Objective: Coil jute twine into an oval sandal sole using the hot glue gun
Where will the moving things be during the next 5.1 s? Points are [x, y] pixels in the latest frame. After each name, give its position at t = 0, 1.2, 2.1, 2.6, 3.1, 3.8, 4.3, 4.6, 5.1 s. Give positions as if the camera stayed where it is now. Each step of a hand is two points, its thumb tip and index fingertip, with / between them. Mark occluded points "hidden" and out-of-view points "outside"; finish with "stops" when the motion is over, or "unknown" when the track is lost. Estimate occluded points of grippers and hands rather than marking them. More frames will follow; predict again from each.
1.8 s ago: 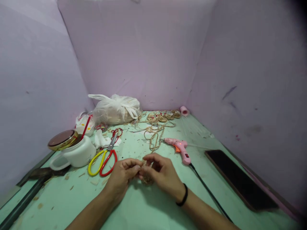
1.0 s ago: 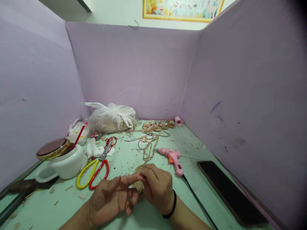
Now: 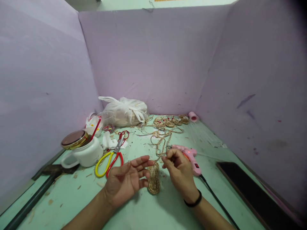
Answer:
coiled jute twine sole: [153, 178] [153, 178] [141, 168] [142, 166] [140, 165] [141, 170] stops
pink hot glue gun: [189, 157] [189, 157] [187, 154] [184, 149] [185, 156] [176, 163] stops
translucent glue stick: [210, 156] [210, 156] [213, 155] [207, 148] [223, 152] [221, 161] stops
left hand: [132, 164]/[149, 157] [147, 165]/[148, 166] [138, 157]/[135, 158] [142, 158]/[142, 158] [144, 157]/[142, 161] [145, 160]/[145, 161] [146, 162]/[145, 162] [146, 162]/[146, 162] [144, 159]/[141, 161]
right hand: [164, 155]/[168, 162] [161, 165]/[164, 172] [187, 157]/[194, 167] [182, 158]/[182, 162] [181, 170]/[177, 168] [177, 173]/[171, 170] [177, 171]/[172, 171] [177, 170]/[173, 173] [178, 170]/[173, 174]

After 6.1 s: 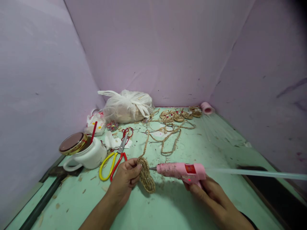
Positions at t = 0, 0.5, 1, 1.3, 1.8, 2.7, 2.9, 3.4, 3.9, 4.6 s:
coiled jute twine sole: [146, 176] [146, 175] [146, 175] [146, 175] [146, 175] [145, 174] [145, 174] [144, 174] [144, 174] [144, 183]
pink hot glue gun: [186, 173] [185, 174] [184, 176] [185, 174] [186, 176] [185, 178] [186, 177] [185, 177] [186, 178] [202, 146]
translucent glue stick: [257, 173] [255, 174] [254, 171] [254, 173] [254, 174] [255, 173] [256, 172] [255, 169] [255, 167] [245, 148]
right hand: [189, 186]/[183, 187] [189, 187]/[183, 185] [190, 188]/[184, 191] [188, 187]/[191, 196] [189, 188]/[187, 194] [191, 191]/[188, 194] [191, 189]/[187, 191] [191, 189]/[183, 193] [192, 190]/[188, 194] [198, 149]/[201, 153]

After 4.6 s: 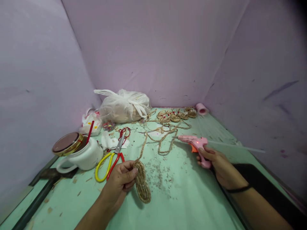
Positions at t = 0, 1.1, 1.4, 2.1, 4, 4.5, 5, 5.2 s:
coiled jute twine sole: [142, 183] [142, 189] [138, 187] [136, 177] hidden [157, 183] [159, 187] [159, 188]
translucent glue stick: [236, 146] [229, 145] stops
left hand: [140, 169]/[139, 171] [142, 177]/[144, 175] [139, 174]/[140, 174] [136, 165]/[135, 167] unknown
right hand: [194, 148]/[197, 152] [154, 141]/[145, 137] [141, 153]/[149, 156] [154, 174]/[146, 173] unknown

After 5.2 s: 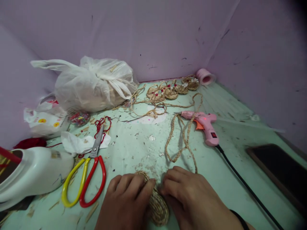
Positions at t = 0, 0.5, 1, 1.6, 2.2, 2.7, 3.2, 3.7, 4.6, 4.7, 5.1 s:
coiled jute twine sole: [156, 201] [155, 203] [154, 202] [154, 202] [147, 197] [161, 204] [155, 205] [158, 203] [164, 205] [164, 205] [162, 207]
left hand: [140, 197]/[154, 182] [140, 199]/[152, 187] [143, 202]/[154, 187] [145, 202]/[154, 186] [120, 185]/[131, 175] [153, 217]/[161, 200] [153, 220]/[157, 203] [152, 223]/[157, 213] [153, 223]/[158, 206] [152, 223]/[159, 206] [148, 221]/[156, 209]
right hand: [166, 196]/[164, 204] [174, 195]/[168, 201] [188, 212]/[174, 204] [159, 217]/[158, 194] [150, 220]/[154, 199] [171, 214]/[161, 197] [165, 213]/[159, 218] [166, 208]/[159, 218] [202, 202]/[205, 201] [240, 173]/[247, 173] [242, 130]/[233, 129]

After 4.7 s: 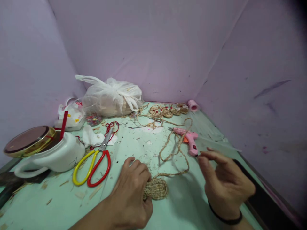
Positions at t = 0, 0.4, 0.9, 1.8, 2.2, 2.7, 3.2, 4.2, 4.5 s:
coiled jute twine sole: [154, 189] [154, 188] [123, 162] [112, 150] [84, 136] [134, 166] [131, 172] stops
pink hot glue gun: [189, 138] [189, 138] [188, 139] [202, 145] [210, 149] [178, 149] [208, 141] [197, 147] [216, 149]
translucent glue stick: [219, 144] [219, 144] hidden hidden [270, 146] [207, 146] [150, 147] [175, 153] [98, 146]
left hand: [144, 200]/[151, 188] [142, 195]/[149, 186] [118, 162]/[129, 155] [111, 149]/[119, 147] [84, 139]/[88, 134] [130, 168]/[132, 160] [130, 163]/[132, 156] [163, 138]/[155, 163] [114, 138]/[114, 134]
right hand: [199, 158]/[201, 156] [207, 140]/[204, 140] [191, 144]/[194, 139] unknown

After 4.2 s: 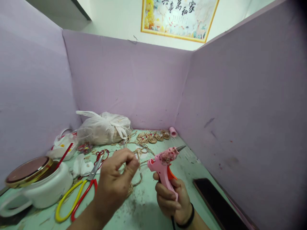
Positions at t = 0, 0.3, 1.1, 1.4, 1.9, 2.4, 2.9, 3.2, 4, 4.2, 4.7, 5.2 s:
coiled jute twine sole: [117, 194] [117, 194] [117, 194] [117, 194] [117, 194] [117, 194] [117, 194] [117, 194] [117, 194] [117, 194] [119, 189] [121, 183]
pink hot glue gun: [163, 165] [172, 166] [170, 160] [169, 160] [169, 162] [164, 165] [163, 167] [165, 167] [188, 158] [174, 159] [157, 168] [154, 174]
translucent glue stick: [139, 165] [95, 168] [156, 172] [128, 183] [130, 184] hidden hidden hidden hidden hidden [187, 157] [184, 160]
left hand: [135, 158]/[130, 174] [106, 163]/[106, 160] [160, 160]/[167, 163] [167, 159]/[171, 161] [160, 162]/[166, 167] [150, 163]/[151, 173] [158, 159]/[163, 165] [160, 161]/[166, 165] [121, 158]/[117, 172] [106, 169]/[110, 165] [118, 201]/[120, 191] [119, 193]/[119, 192]
right hand: [170, 179]/[156, 176] [175, 169]/[164, 172] [173, 172]/[172, 186] [168, 173]/[173, 197] [163, 181]/[167, 198] [171, 177]/[162, 178] [168, 180]/[163, 187] [166, 180]/[166, 203] [188, 170]/[181, 170] [174, 165]/[169, 166] [156, 176]/[156, 173] [156, 182]/[151, 177]

